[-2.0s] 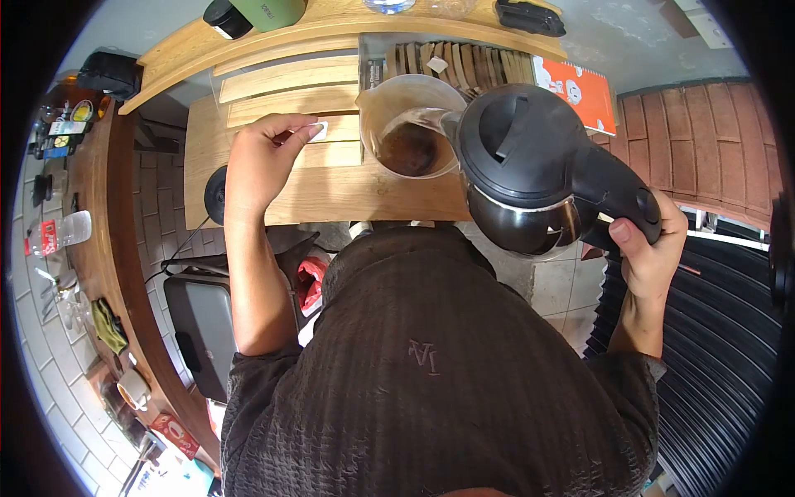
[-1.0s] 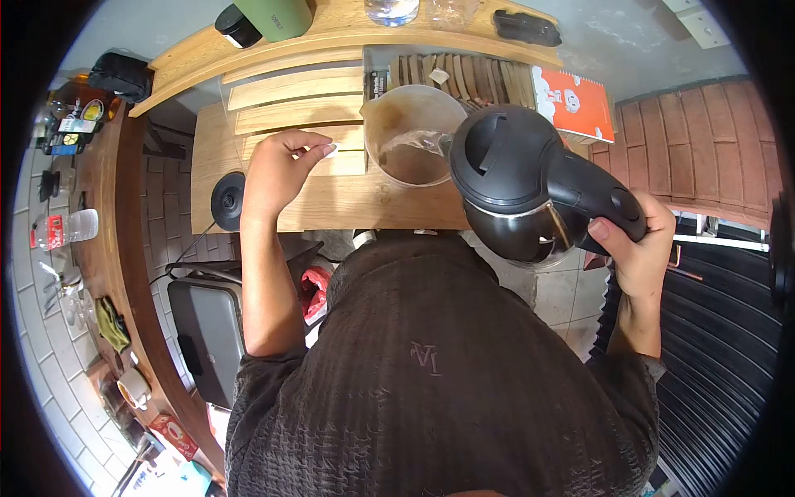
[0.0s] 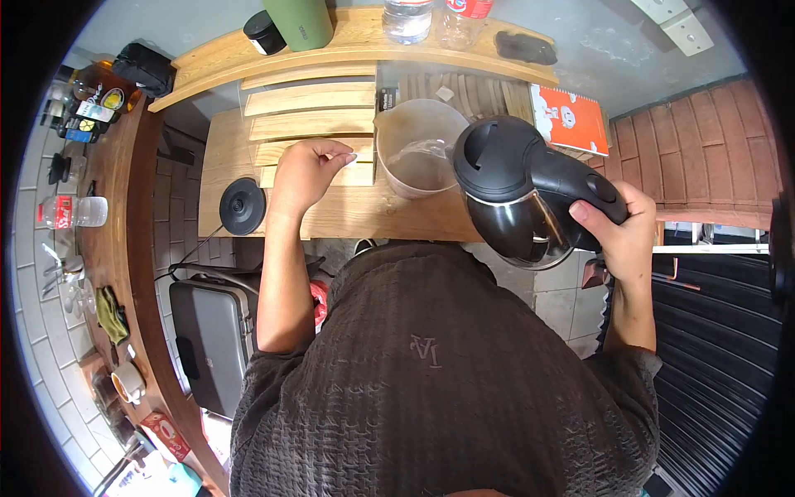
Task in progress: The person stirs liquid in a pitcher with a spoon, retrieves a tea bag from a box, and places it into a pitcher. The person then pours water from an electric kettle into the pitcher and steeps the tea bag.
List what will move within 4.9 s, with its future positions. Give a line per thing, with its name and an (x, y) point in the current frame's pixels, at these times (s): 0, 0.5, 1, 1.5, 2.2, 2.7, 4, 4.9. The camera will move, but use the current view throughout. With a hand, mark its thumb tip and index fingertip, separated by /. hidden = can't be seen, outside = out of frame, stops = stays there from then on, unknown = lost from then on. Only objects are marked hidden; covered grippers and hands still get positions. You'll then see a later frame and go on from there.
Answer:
black and steel electric kettle: (519, 193) (527, 206) (528, 203) (526, 200) (526, 200) (527, 201) (526, 193) (528, 189)
right hand: (569, 208)/(582, 197) (569, 214)/(580, 202) (567, 199)/(574, 182) (566, 192)/(572, 178) (566, 196)/(574, 179) (566, 202)/(575, 179) (561, 194)/(568, 173) (560, 185)/(571, 175)

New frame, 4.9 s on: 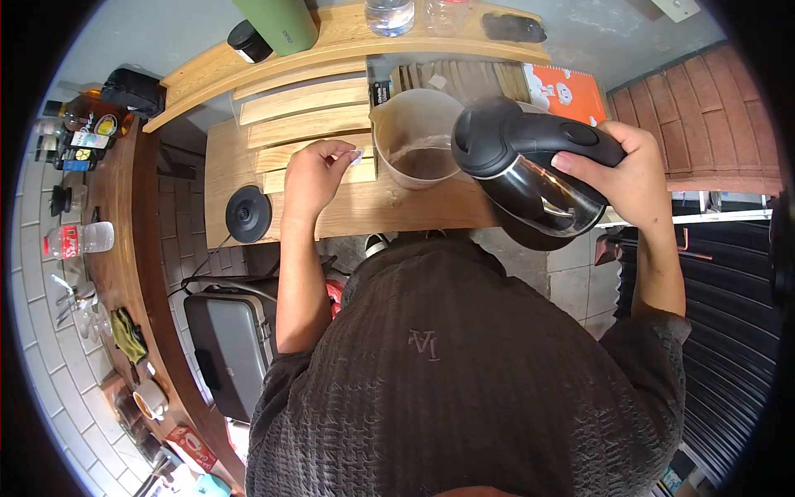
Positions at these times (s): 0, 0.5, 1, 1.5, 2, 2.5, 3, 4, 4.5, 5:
black and steel electric kettle: (530, 169) (525, 159) (524, 157) (526, 167) (523, 160) (523, 148) (522, 143) (529, 145) (551, 136) (594, 142)
tea bag with string and tag: (356, 158) (357, 157) (355, 157) (355, 158) (356, 159) (355, 159) (355, 158) (356, 148) (358, 139) (434, 158)
left hand: (356, 154)/(351, 151) (356, 154)/(350, 151) (355, 154)/(350, 151) (356, 154)/(350, 151) (355, 155)/(351, 152) (354, 157)/(350, 154) (353, 155)/(349, 152) (353, 143)/(349, 140) (355, 136)/(352, 133) (420, 110)/(411, 107)
right hand: (562, 162)/(572, 151) (549, 146)/(563, 140) (544, 142)/(559, 134) (552, 158)/(565, 145) (542, 150)/(555, 134) (541, 137)/(550, 114) (539, 125)/(542, 98) (543, 131)/(553, 105) (575, 127)/(570, 91) (618, 136)/(625, 126)

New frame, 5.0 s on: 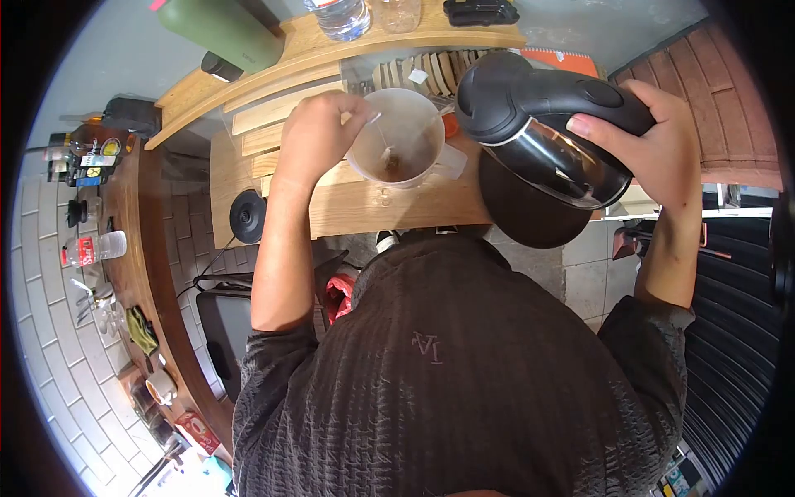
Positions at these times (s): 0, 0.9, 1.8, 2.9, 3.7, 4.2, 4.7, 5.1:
black and steel electric kettle: (548, 130) (546, 137) (557, 162) (551, 156) (554, 160) (553, 158) (551, 155) (553, 148)
tea bag with string and tag: (391, 162) (391, 151) (405, 153) (398, 174) (387, 173) (398, 162) (396, 166) (389, 150)
left hand: (370, 115)/(365, 112) (380, 119)/(376, 116) (385, 125)/(392, 124) (383, 130)/(386, 130) (382, 117)/(386, 117) (380, 108)/(382, 107) (380, 115)/(382, 118) (358, 84)/(361, 86)
right hand: (577, 120)/(591, 107) (604, 163)/(612, 155) (613, 189)/(617, 190) (611, 182)/(617, 181) (617, 186)/(619, 189) (614, 183)/(617, 182) (611, 175)/(614, 179) (607, 176)/(617, 173)

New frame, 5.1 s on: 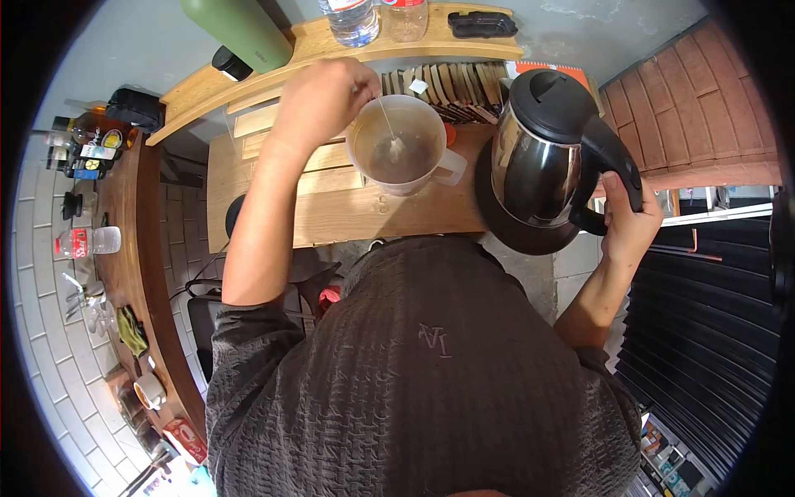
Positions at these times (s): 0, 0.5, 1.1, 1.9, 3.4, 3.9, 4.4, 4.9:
black and steel electric kettle: (549, 149) (545, 145) (544, 147) (545, 146) (566, 142) (460, 204) (204, 356) (162, 384)
tea bag with string and tag: (396, 149) (399, 142) (379, 113) (377, 121) (372, 143) (259, 210) (142, 407) (137, 407)
left hand: (369, 85)/(372, 87) (375, 87)/(377, 88) (351, 35)/(347, 28) (342, 37)/(332, 30) (342, 90)/(336, 87) (108, 231)/(114, 231) (81, 419)/(83, 418) (101, 429)/(103, 428)
right hand: (600, 173)/(609, 172) (599, 166)/(607, 166) (603, 168)/(609, 169) (600, 166)/(608, 168) (643, 172)/(639, 153) (643, 172)/(616, 158) (264, 294)/(272, 266) (166, 355)/(167, 320)

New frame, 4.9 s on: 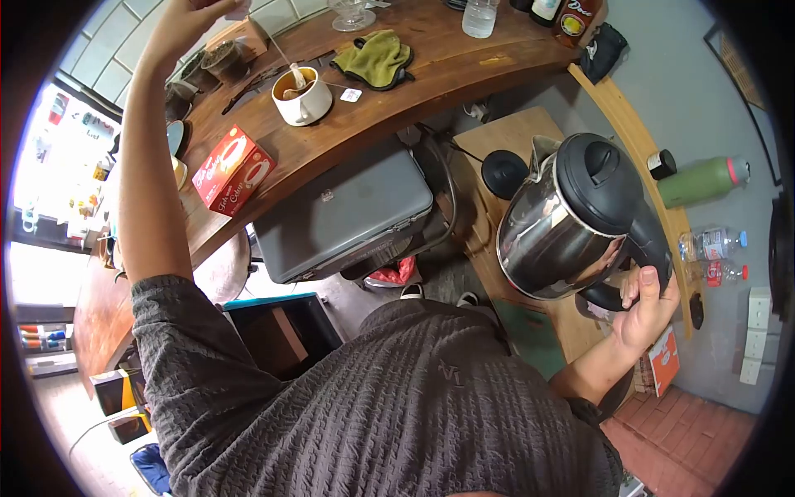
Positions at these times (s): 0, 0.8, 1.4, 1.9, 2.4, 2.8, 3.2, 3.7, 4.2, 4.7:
black and steel electric kettle: (574, 219) (608, 199) (549, 162) (532, 151) (523, 157) stops
left hand: outside/(238, 5) (252, 73)/(246, 71) (402, 183)/(397, 180) (391, 239)/(385, 239) (404, 253)/(399, 249) (402, 251)/(397, 248) (393, 247)/(390, 241) (438, 240)/(435, 232) (511, 260)/(510, 252) (566, 306)/(563, 297)
right hand: (648, 263)/(647, 246) (662, 230)/(657, 231) (577, 181)/(577, 187) (557, 165)/(560, 175) (543, 172)/(547, 177) (541, 180)/(544, 184) (539, 178)/(543, 181) (572, 245)/(583, 246) (634, 337)/(635, 344) (637, 326)/(635, 322)

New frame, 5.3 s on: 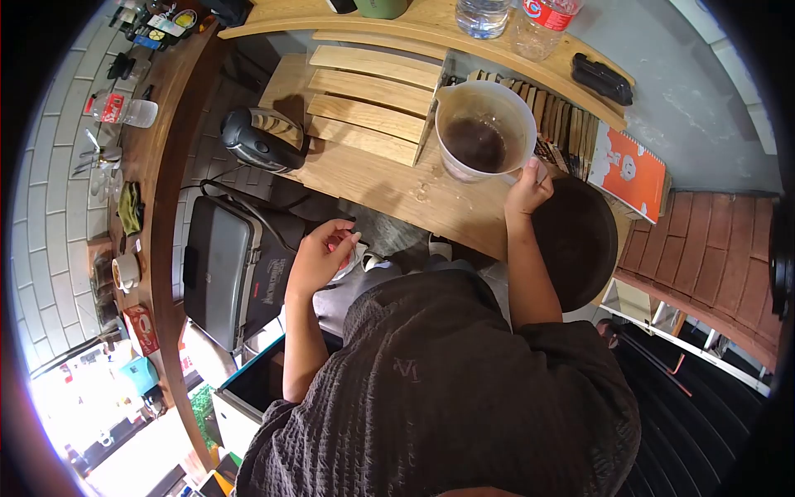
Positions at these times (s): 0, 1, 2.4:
translucent plastic pitcher: (484, 130) (470, 137) hidden
left hand: (356, 237)/(352, 228) (298, 265)/(296, 257) (216, 349)/(219, 348)
right hand: (529, 158)/(525, 154) (523, 161)/(544, 169) (188, 251)/(186, 247)

